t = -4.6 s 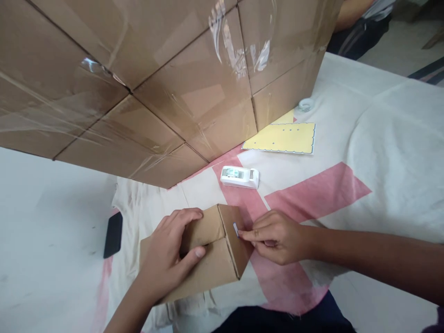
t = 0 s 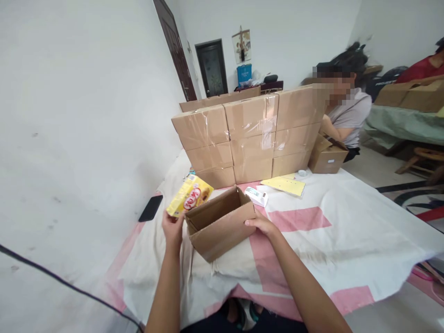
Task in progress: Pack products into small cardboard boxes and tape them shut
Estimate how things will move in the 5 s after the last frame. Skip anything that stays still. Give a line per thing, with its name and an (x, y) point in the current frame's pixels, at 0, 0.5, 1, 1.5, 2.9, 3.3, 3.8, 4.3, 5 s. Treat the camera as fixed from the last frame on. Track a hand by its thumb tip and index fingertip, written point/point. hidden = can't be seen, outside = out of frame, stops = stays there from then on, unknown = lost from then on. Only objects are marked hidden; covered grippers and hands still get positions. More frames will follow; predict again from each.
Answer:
yellow snack box: (189, 197) (222, 193) (220, 212) (220, 213) (220, 222) (220, 222) hidden hidden hidden
left hand: (184, 207)/(180, 201) (210, 206)/(197, 196) (209, 226)/(203, 218) (207, 229)/(206, 225) (194, 239)/(191, 221) (196, 238)/(196, 226) (196, 227)/(202, 216) (222, 231)/(220, 211) (221, 230)/(220, 210)
right hand: (244, 224)/(238, 203) (245, 221)/(239, 204) (244, 221)/(238, 202) (244, 220)/(238, 202) (246, 225)/(238, 216) (246, 223)/(239, 217) (248, 216)/(245, 204) (269, 195)/(264, 193) (255, 191)/(258, 190)

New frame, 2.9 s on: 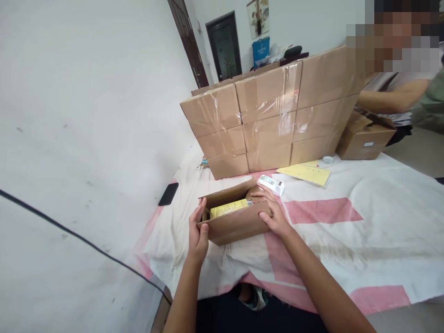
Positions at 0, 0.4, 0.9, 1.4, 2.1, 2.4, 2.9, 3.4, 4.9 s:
small cardboard box: (234, 214) (234, 214) (236, 216) (235, 210) (236, 211) (236, 213) (235, 208) stops
left hand: (205, 224)/(201, 207) (206, 223)/(207, 211) (207, 213)/(213, 202) (233, 219)/(231, 199) stops
right hand: (258, 213)/(250, 204) (258, 212)/(251, 205) (261, 205)/(258, 192) (286, 183)/(280, 181) (270, 180)/(274, 179) (269, 180)/(272, 181) (278, 177)/(278, 180) (278, 180)/(280, 182) (282, 182)/(285, 190)

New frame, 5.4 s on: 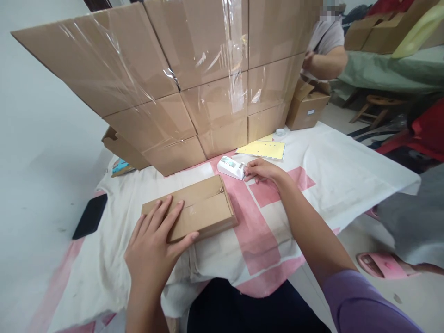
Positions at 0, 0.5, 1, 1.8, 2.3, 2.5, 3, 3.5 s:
small cardboard box: (191, 210) (192, 210) (192, 215) (201, 222) (199, 216) (199, 215) stops
piece of clear tape: (246, 178) (248, 180) (219, 210) (217, 201) (216, 198) (218, 193) (221, 186) (217, 187)
left hand: (194, 228)/(181, 201) (199, 225)/(184, 202) (206, 224)/(191, 201) (171, 218)/(178, 220) (210, 189)/(212, 194) (218, 185)/(220, 188) (217, 186)/(218, 185) (221, 195)/(212, 172)
right hand: (244, 173)/(248, 174) (242, 172)/(248, 176) (219, 217)/(225, 218) (221, 185)/(213, 179) (226, 187)/(216, 178) (224, 185)/(218, 182) stops

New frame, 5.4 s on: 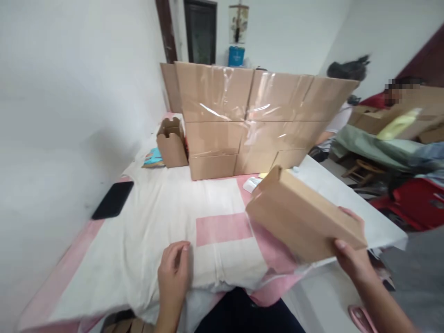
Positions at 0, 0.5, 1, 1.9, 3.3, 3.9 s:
small cardboard box: (304, 216) (334, 171) (321, 156) hidden hidden hidden
small cardboard box: (172, 143) (172, 143) (172, 143) (169, 139) (228, 200) (229, 193)
blue and white snack pouch: (153, 157) (153, 157) (153, 157) (156, 152) (183, 193) (205, 184)
red snack packet: hidden hidden hidden (184, 137) (184, 137) (177, 151)
left hand: (186, 246)/(190, 246) (197, 247)/(195, 248) unknown
right hand: (327, 233)/(338, 211) (327, 179)/(359, 174) (312, 163)/(334, 153) (172, 156)/(183, 142) (213, 249)/(195, 231) (211, 255)/(196, 252)

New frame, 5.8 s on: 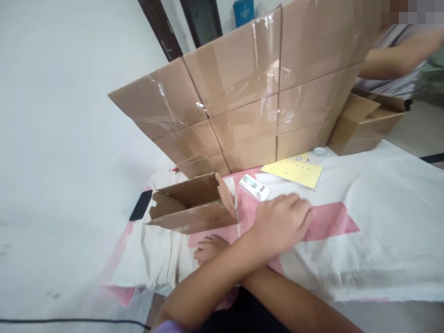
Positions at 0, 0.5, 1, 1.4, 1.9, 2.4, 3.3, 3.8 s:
small cardboard box: (192, 204) (191, 204) (201, 203) (199, 203) (201, 206) (202, 208) (209, 209) (208, 210)
blue and white snack pouch: hidden hidden (185, 178) (120, 169) (177, 212) (177, 212) hidden hidden

